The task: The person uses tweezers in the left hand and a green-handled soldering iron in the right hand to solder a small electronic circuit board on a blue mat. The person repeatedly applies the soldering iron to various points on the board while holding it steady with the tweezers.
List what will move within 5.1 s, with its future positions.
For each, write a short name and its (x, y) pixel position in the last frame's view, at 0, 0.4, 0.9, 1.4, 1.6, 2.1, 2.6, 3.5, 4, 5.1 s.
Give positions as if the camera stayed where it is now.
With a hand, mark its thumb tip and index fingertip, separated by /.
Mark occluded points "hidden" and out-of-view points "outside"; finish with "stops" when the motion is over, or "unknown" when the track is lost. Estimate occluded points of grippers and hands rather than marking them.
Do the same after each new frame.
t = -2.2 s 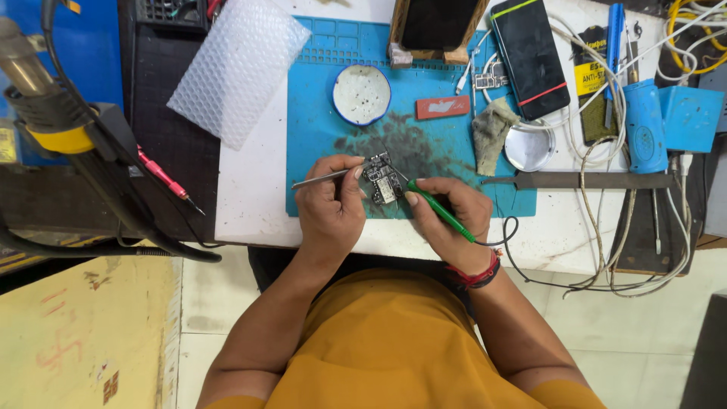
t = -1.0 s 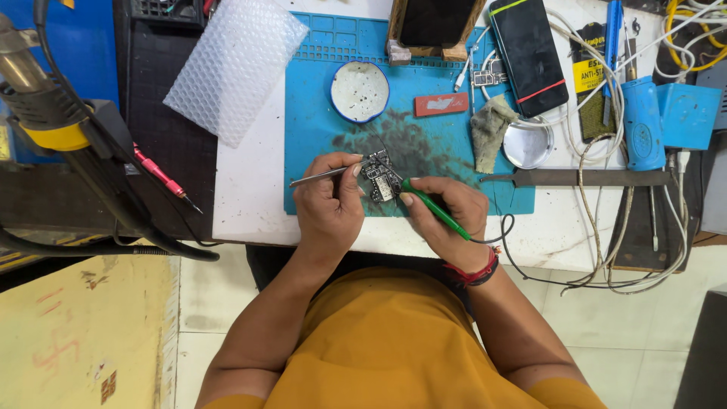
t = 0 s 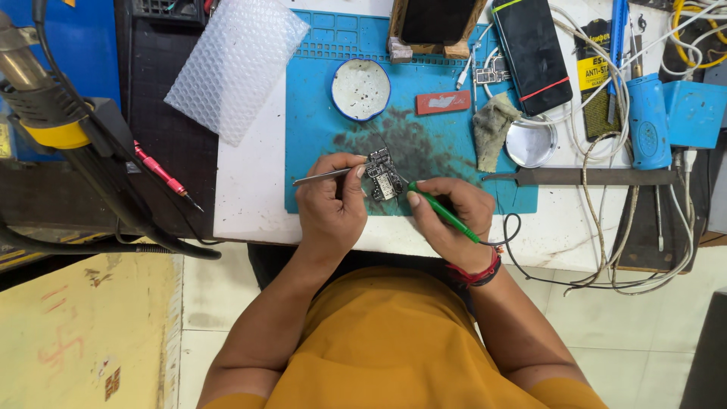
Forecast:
metal tweezers: (331, 173) (331, 174) (330, 175) (331, 174) (331, 174) (330, 175) (331, 174) (331, 174) (332, 174) (311, 175)
green-handled soldering iron: (434, 203) (437, 203) (435, 204) (434, 204) (434, 203) (435, 205) (437, 208) (432, 205) (430, 208) (413, 186)
left hand: (360, 164)/(360, 161) (361, 164)/(360, 161) (360, 165)/(359, 161) (360, 165)/(359, 161) (359, 166)/(358, 162) (359, 166)/(357, 163) (360, 166)/(359, 163) (360, 165)/(359, 161) (361, 166)/(360, 162) (340, 162)/(338, 152)
right hand: (415, 194)/(422, 186) (418, 190)/(426, 185) (417, 191)/(426, 186) (416, 191)/(425, 184) (415, 193)/(423, 187) (417, 193)/(426, 188) (419, 194)/(426, 191) (414, 193)/(423, 189) (412, 196)/(419, 192) (393, 218)/(402, 158)

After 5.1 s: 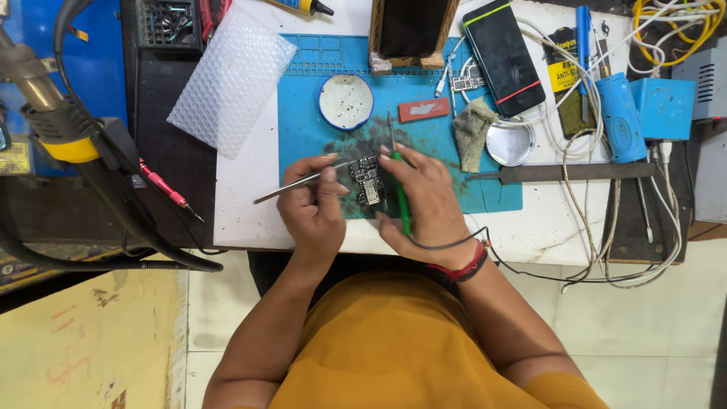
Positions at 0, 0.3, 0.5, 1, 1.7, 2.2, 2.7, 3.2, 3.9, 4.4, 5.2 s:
metal tweezers: (304, 181) (298, 181) (300, 178) (335, 184) stops
green-handled soldering iron: (400, 186) (395, 180) (404, 177) (451, 203) (430, 207) stops
left hand: (331, 168)/(329, 158) (323, 171)/(316, 160) (329, 170)/(322, 159) (362, 178)/(360, 168) stops
right hand: (384, 218)/(387, 160) (371, 205)/(375, 157) (368, 203)/(389, 157) (440, 196)/(439, 182) (415, 203)/(421, 194) stops

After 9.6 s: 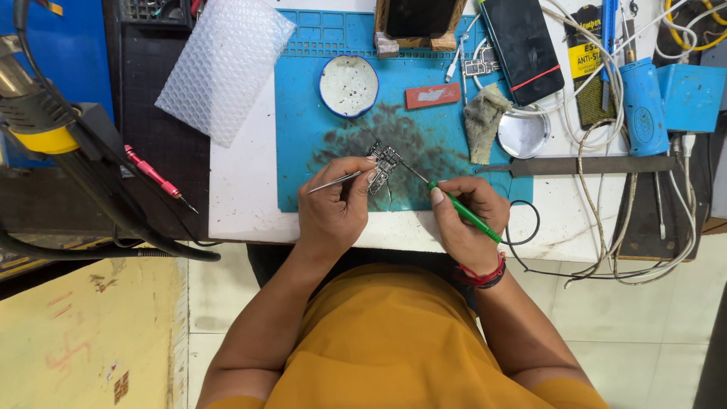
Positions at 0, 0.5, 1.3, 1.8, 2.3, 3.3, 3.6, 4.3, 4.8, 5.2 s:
green-handled soldering iron: (453, 202) (449, 201) (444, 204) (443, 202) stops
right hand: (438, 191)/(444, 186) (434, 191)/(439, 185) (429, 195)/(435, 189) (428, 193)/(435, 187) (427, 193)/(433, 187) stops

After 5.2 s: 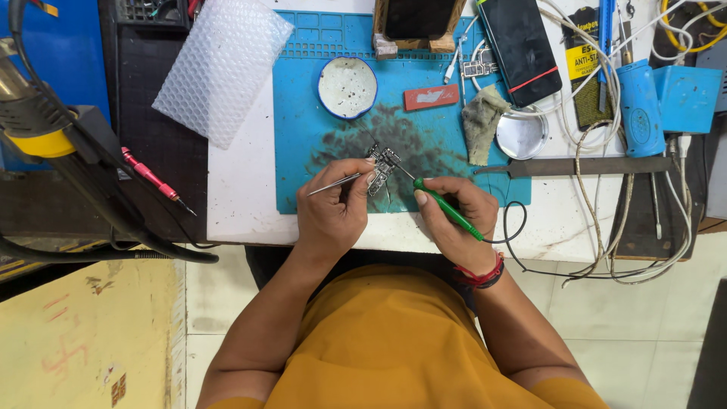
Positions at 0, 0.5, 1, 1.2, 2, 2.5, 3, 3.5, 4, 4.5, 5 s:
metal tweezers: (343, 181) (343, 180) (335, 186) (330, 189) (304, 226) (330, 197) stops
green-handled soldering iron: (437, 200) (436, 201) (452, 196) (437, 194) (416, 189) (450, 203) (438, 221) (434, 219) stops
small black circuit board: (381, 169) (380, 168) (376, 171) (375, 172) (365, 174) stops
left hand: (370, 172)/(368, 167) (371, 172)/(367, 166) (366, 177)/(360, 169) (363, 180)/(356, 166) (332, 211)/(326, 201) (362, 188)/(359, 181) (363, 182)/(360, 175) (363, 185)/(360, 180) stops
right hand: (422, 195)/(428, 185) (421, 196)/(427, 185) (433, 189)/(431, 173) (414, 195)/(415, 172) (393, 186)/(398, 169) (435, 193)/(439, 185) (418, 208)/(428, 206) (417, 207)/(426, 204) stops

